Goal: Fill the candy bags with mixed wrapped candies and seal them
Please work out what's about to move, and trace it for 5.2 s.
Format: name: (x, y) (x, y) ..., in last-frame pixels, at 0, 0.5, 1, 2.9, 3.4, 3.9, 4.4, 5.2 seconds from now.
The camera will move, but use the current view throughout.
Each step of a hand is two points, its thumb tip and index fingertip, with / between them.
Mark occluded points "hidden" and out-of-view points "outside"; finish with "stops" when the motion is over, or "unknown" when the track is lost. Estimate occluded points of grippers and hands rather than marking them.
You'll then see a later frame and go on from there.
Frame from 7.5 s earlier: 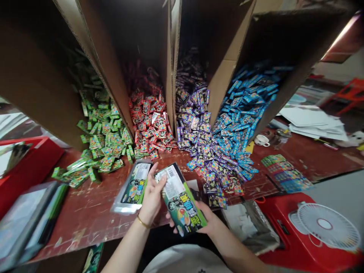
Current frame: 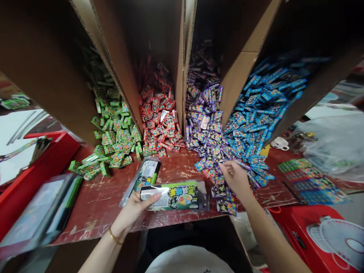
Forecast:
green and black printed candy bag: (173, 197) (146, 191) (133, 191) outside (75, 201) (165, 198) (173, 188) (174, 184)
green wrapped candy: hidden hidden hidden hidden outside (338, 182) (221, 170) (205, 170)
red wrapped candy: hidden hidden (166, 147) (188, 162) stops
left hand: (162, 196)/(163, 193) (138, 195)/(139, 193) (124, 197)/(125, 195) outside unknown
right hand: (218, 166)/(220, 167) (209, 152)/(216, 146) (167, 150)/(167, 149) unknown

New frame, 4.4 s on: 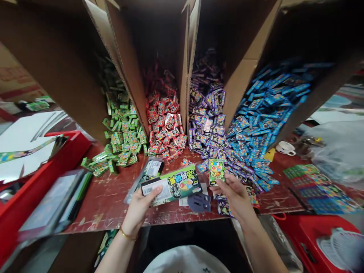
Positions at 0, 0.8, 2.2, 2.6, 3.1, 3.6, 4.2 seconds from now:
green and black printed candy bag: (171, 187) (172, 183) (174, 206) (167, 215) (147, 216) (161, 209) (167, 210)
green wrapped candy: (216, 171) (201, 171) hidden hidden hidden hidden hidden
red wrapped candy: hidden hidden hidden hidden (178, 164) (188, 174) (177, 172)
left hand: (162, 188)/(161, 183) (161, 183)/(161, 181) (170, 198)/(173, 195) (164, 196)/(169, 199) (147, 196)/(152, 200) (160, 190)/(160, 199) (165, 189)/(171, 191)
right hand: (218, 182)/(220, 175) (206, 179)/(208, 168) (199, 185)/(196, 182) (176, 180)/(176, 181) (176, 174)/(181, 153) (187, 165)/(187, 162) (181, 170)/(180, 166)

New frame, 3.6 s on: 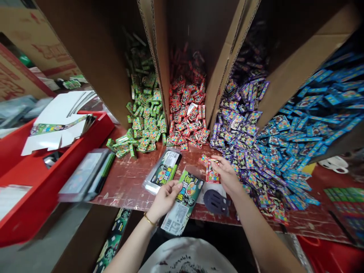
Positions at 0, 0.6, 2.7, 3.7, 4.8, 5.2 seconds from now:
green and black printed candy bag: (183, 203) (190, 207) (170, 205) (174, 204) (179, 204) (189, 208)
red wrapped candy: (213, 172) (202, 169) hidden hidden hidden hidden
left hand: (183, 185)/(181, 193) (190, 185)/(194, 188) (172, 178)/(178, 179) (176, 184)/(177, 183) (180, 178)/(183, 178) (192, 188)/(190, 185)
right hand: (214, 163)/(213, 160) (208, 168)/(206, 163) (219, 236)/(201, 235) (200, 142)/(204, 137) (257, 179)/(255, 178) (242, 156)/(247, 147)

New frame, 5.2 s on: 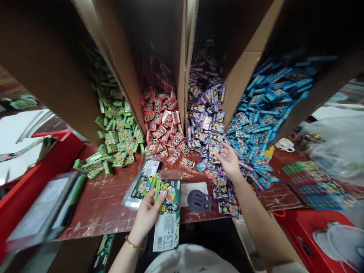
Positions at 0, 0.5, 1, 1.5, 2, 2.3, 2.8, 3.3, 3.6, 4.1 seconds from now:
green and black printed candy bag: (168, 215) (184, 215) (184, 217) (190, 205) (189, 202) (196, 210) (190, 229) stops
purple wrapped candy: (216, 152) (194, 174) (188, 178) hidden hidden hidden hidden hidden hidden hidden
blue wrapped candy: hidden hidden hidden hidden (238, 141) (198, 164) (188, 179) (187, 183) (186, 186) hidden
left hand: (168, 193)/(168, 191) (181, 190)/(185, 193) (183, 192)/(187, 195) (186, 181)/(188, 182) (184, 179)/(186, 181) (191, 186)/(194, 188) (186, 198)/(186, 195) (187, 202)/(178, 180) (188, 202)/(177, 181) (186, 201)/(184, 190)
right hand: (213, 152)/(217, 144) (195, 173)/(194, 165) (195, 179)/(192, 175) (226, 157)/(225, 155) (236, 142)/(241, 135) (206, 162)/(210, 157) (192, 179)/(193, 177) (191, 185)/(189, 179) (188, 185)/(185, 181) (199, 197)/(203, 182)

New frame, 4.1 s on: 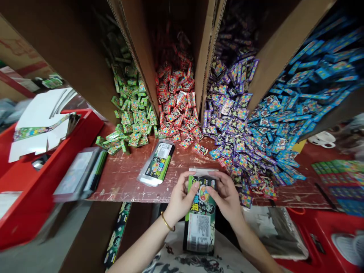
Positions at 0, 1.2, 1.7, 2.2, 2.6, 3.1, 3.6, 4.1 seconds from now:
green and black printed candy bag: (200, 215) (200, 212) (199, 222) (201, 221) (202, 221) (203, 219) (193, 210) (192, 210)
left hand: (198, 186)/(196, 175) (195, 176)/(194, 173) (196, 185)/(194, 183) (197, 180)/(201, 185) (204, 186)/(205, 186) (208, 191)/(203, 184) (192, 179)/(188, 178) (192, 179)/(188, 179)
right hand: (212, 185)/(217, 171) (209, 195)/(212, 176) (204, 186)/(204, 185) (213, 184)/(210, 182) (216, 187)/(213, 184) (214, 189)/(212, 186) (197, 170)/(196, 169) (193, 170)/(190, 156)

